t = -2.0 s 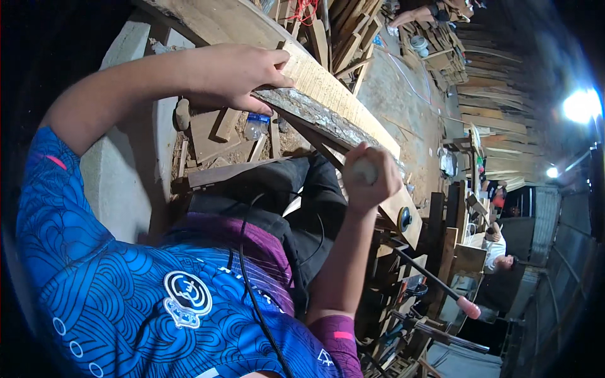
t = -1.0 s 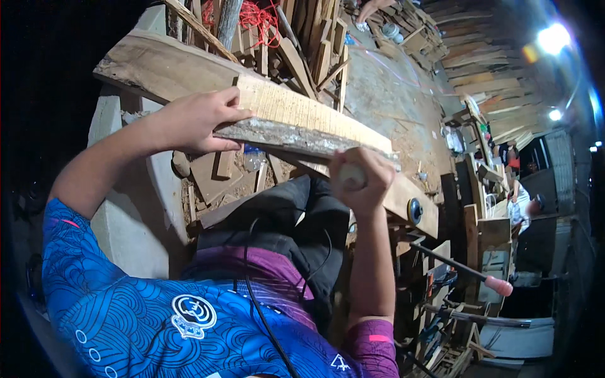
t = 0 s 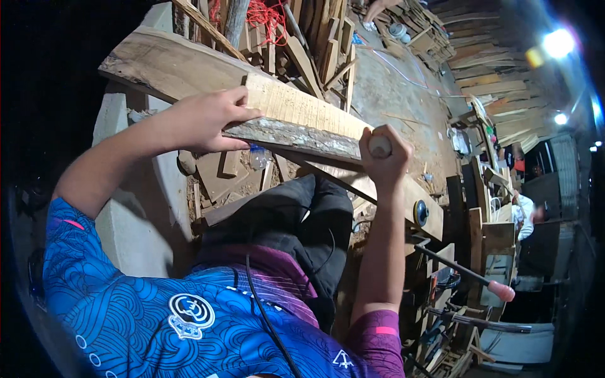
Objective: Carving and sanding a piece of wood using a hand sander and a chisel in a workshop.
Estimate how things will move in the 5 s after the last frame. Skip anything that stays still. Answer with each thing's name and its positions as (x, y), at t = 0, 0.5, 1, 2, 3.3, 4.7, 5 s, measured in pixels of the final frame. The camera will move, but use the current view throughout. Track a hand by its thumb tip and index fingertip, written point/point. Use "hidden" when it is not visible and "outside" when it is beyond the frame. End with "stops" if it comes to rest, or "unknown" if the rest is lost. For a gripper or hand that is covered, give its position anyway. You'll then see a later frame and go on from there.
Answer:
bark-edged wooden board: (307, 142) (302, 139) (303, 137) (304, 136) (304, 126) (289, 118) (288, 122)
wooden-handled chisel: (380, 146) (361, 175) (368, 180) (368, 198) (358, 177) (248, 167) (239, 166)
left hand: (239, 148)/(261, 114) (235, 145)/(256, 112) (236, 149)/(256, 115) (236, 142)/(257, 109) (242, 137)/(263, 104) (236, 135)/(250, 104) (235, 136)/(250, 103)
right hand: (367, 131)/(374, 139) (344, 153)/(351, 164) (356, 164)/(361, 173) (346, 198)/(354, 199) (339, 170)/(348, 178) (229, 154)/(244, 164) (213, 167)/(220, 159)

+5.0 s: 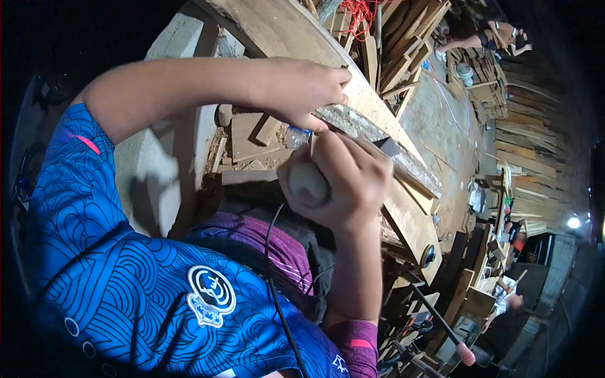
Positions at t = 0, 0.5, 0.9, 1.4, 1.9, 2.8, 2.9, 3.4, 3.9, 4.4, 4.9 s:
bark-edged wooden board: (374, 137) (367, 130) (374, 137) (385, 145) (371, 136) (381, 142) (389, 148) (388, 148) (391, 152) (387, 149) (390, 147)
wooden-handled chisel: (333, 170) (392, 156) (402, 151) (434, 164) (391, 169) (403, 185) (436, 189) (433, 204) (449, 201) (438, 193) (407, 208)
left hand: (317, 124)/(345, 98) (329, 131)/(352, 107) (329, 128)/(355, 106) (325, 127)/(353, 104) (314, 124)/(340, 100) (313, 124)/(339, 99) (324, 129)/(350, 104) (321, 126)/(349, 103) (322, 127)/(349, 104) (319, 126)/(341, 102) (312, 122)/(344, 99)
right hand: (302, 156)/(316, 153) (381, 129)/(394, 147) (399, 128)/(407, 147) (425, 142)/(431, 160) (385, 144)/(396, 158) (379, 165)/(399, 185) (425, 169)/(435, 184) (421, 176)/(429, 194) (446, 180)/(446, 194) (435, 169)/(436, 187) (397, 188)/(402, 208)

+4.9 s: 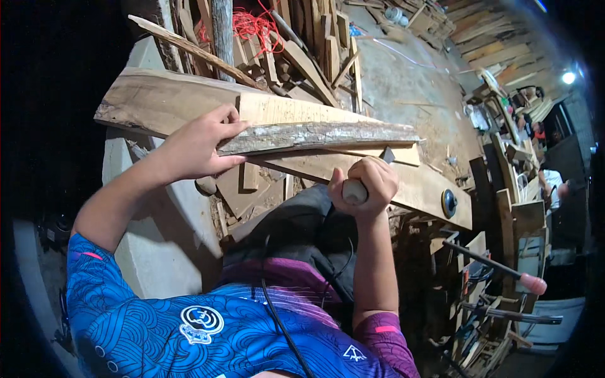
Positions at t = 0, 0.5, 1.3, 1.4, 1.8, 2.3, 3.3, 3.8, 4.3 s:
bark-edged wooden board: (317, 136) (322, 140) (326, 159) (327, 159) (326, 153) (320, 153) (326, 151) (328, 168) (324, 171)
wooden-handled chisel: (365, 180) (391, 162) (388, 205) (377, 208) (352, 195) (378, 171) (389, 173) (365, 206) (346, 218)
left hand: (236, 162)/(250, 126) (244, 162)/(251, 131) (228, 162)/(239, 142) (229, 162)/(236, 143) (230, 158)/(235, 145) (230, 157)/(236, 144) (233, 155)/(235, 145) (235, 190)/(257, 153) (237, 193)/(257, 157)
right hand: (342, 168)/(359, 182) (379, 136)/(387, 148) (346, 188)/(367, 205) (330, 195)/(353, 211) (293, 188)/(326, 202) (339, 149)/(368, 171) (353, 153)/(378, 173) (308, 203)/(348, 208) (296, 224)/(330, 231)

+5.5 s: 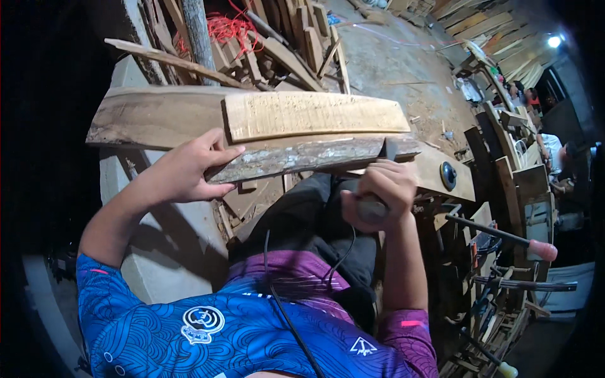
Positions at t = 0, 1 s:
bark-edged wooden board: (317, 155) (297, 158)
wooden-handled chisel: (380, 187) (385, 173)
right hand: (360, 177)/(376, 184) (365, 152)/(377, 166)

